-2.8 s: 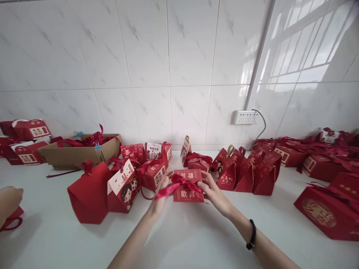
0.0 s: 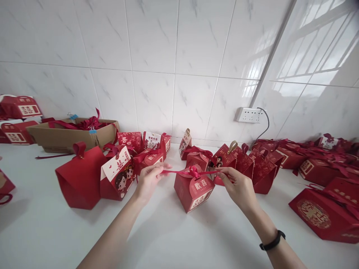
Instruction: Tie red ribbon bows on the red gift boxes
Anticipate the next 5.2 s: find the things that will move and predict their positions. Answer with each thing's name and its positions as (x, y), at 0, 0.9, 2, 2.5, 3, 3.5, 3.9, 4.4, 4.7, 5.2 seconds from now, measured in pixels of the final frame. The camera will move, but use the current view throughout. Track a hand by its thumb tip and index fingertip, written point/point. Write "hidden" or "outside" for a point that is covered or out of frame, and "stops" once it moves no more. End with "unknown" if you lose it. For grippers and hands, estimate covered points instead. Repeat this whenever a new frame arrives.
red gift box with petal flaps and ribbon: (194, 189) (193, 196) (202, 219) (202, 219) (201, 221) (200, 222) (202, 222) (202, 221) stops
left hand: (164, 167)/(166, 170) (132, 155)/(123, 168) (197, 208)/(191, 198) (192, 212)/(177, 212) (187, 217)/(173, 208) (186, 212)/(170, 217) (184, 216)/(172, 213) (184, 213)/(165, 212) (187, 212)/(172, 213) (184, 201)/(179, 205)
right hand: (219, 173)/(216, 174) (259, 159)/(260, 170) (206, 201)/(210, 208) (211, 207)/(229, 213) (207, 209)/(225, 211) (208, 211)/(225, 212) (215, 215)/(226, 218) (217, 212)/(232, 214) (225, 209)/(233, 215) (200, 197)/(199, 206)

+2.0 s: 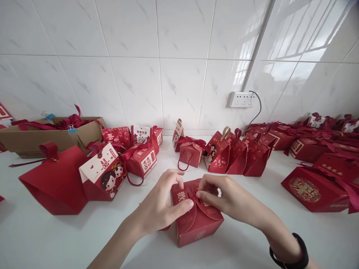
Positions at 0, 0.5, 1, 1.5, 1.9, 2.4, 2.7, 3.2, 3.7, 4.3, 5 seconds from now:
left hand: (190, 201)/(184, 191) (185, 206)/(170, 207) (180, 212)/(165, 204) (177, 207)/(161, 214) (176, 211)/(164, 209) (176, 208)/(157, 208) (179, 206)/(164, 209) (176, 195)/(172, 200) (168, 200)/(163, 212) (192, 175)/(187, 178) (199, 191)/(193, 204)
right hand: (199, 192)/(204, 199) (205, 198)/(224, 202) (201, 200)/(220, 200) (202, 203)/(219, 200) (209, 206)/(221, 207) (211, 203)/(227, 202) (219, 199)/(228, 203) (192, 189)/(193, 198) (194, 189)/(195, 178) (195, 188)/(193, 195) (198, 187)/(200, 192)

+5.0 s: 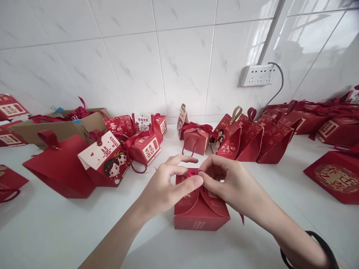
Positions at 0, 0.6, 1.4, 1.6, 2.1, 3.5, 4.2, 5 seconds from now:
red gift box with petal flaps and ribbon: (200, 202) (200, 201) (201, 195) (200, 192) (202, 195) (201, 198) (200, 201) (196, 229)
left hand: (200, 179)/(194, 193) (192, 169)/(196, 180) (179, 172)/(177, 180) (180, 181)/(176, 186) (194, 177)/(187, 184) (181, 170)/(174, 181) (188, 205)/(174, 227) (180, 218)/(160, 225)
right hand: (200, 175)/(202, 180) (207, 172)/(201, 177) (213, 163)/(212, 173) unknown

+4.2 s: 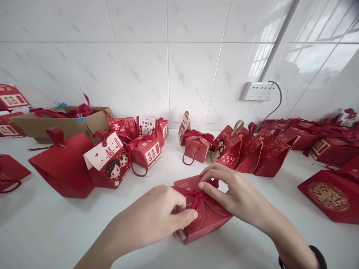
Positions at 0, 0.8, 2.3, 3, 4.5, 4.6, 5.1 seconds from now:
red gift box with petal flaps and ribbon: (202, 209) (199, 231) (192, 261) (189, 253) (192, 258) (189, 262) (190, 262)
left hand: (191, 212)/(176, 234) (183, 225)/(164, 231) (197, 235)/(187, 251) (163, 239)/(154, 246) (187, 197)/(179, 208) (187, 197)/(180, 209) (148, 191)/(156, 191)
right hand: (201, 182)/(203, 190) (195, 188)/(199, 201) (234, 230)/(230, 223) (227, 268)/outside (210, 205)/(213, 200) (204, 204)/(210, 198) (232, 206)/(217, 207)

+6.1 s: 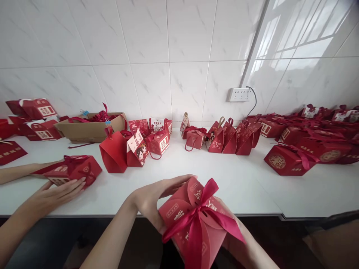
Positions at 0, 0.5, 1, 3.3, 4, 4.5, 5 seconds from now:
red gift box with petal flaps and ribbon: (196, 224) (213, 194) (207, 195) (218, 183) (215, 169) stops
red gift box with gold characters, bow and cord handle: (74, 172) (74, 172) (74, 172) (178, 183) (186, 205) (195, 200) (205, 195)
left hand: (173, 232)/(195, 176) (176, 174)/(181, 172) (185, 185)/(185, 192) (63, 182)/(65, 184) (201, 222)/(156, 209) (191, 227)/(170, 214) (182, 231)/(178, 215)
right hand: (231, 211)/(203, 194) (234, 203)/(219, 182) (232, 209)/(221, 183) (237, 185)/(225, 179) (201, 247)/(210, 183) (206, 226)/(210, 177) (215, 217)/(217, 175)

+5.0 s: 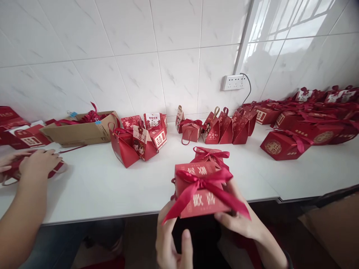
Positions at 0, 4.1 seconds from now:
left hand: (181, 226)/(176, 211) (246, 209)/(252, 201)
right hand: (213, 209)/(213, 167) (271, 188)/(256, 156)

